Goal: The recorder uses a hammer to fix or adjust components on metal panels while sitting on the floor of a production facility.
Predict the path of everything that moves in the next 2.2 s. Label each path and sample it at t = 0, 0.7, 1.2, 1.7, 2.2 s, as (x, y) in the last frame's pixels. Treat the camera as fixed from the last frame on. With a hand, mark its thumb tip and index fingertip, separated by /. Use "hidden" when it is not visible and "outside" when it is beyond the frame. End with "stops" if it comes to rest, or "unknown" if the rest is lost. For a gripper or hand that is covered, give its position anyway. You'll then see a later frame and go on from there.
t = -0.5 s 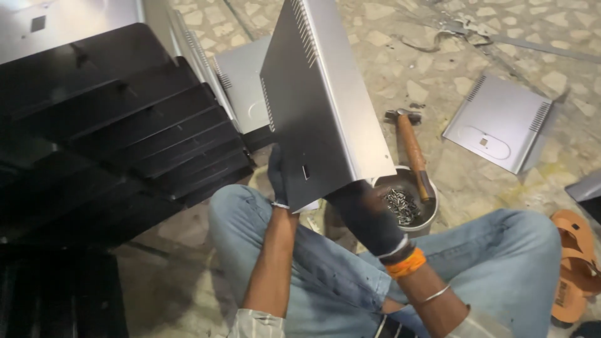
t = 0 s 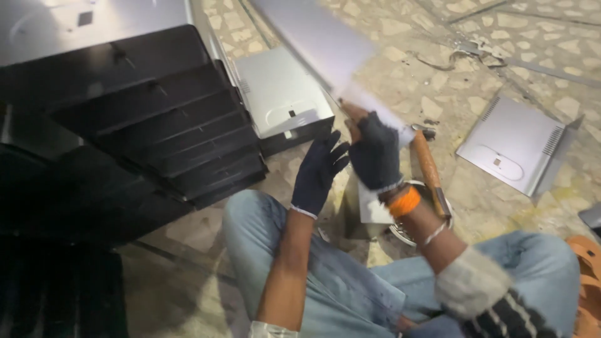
bent silver metal panel with vents: (329, 61) (287, 71) (286, 80) (285, 81) (282, 86)
left hand: (318, 147)/(326, 131) (303, 151)/(302, 143) (287, 132)/(284, 128) (292, 135)/(295, 134) (335, 142)/(332, 135)
right hand: (350, 125)/(346, 107) (305, 86)/(293, 76) (315, 119)/(303, 108) (316, 113)/(313, 98) (398, 217)/(397, 211)

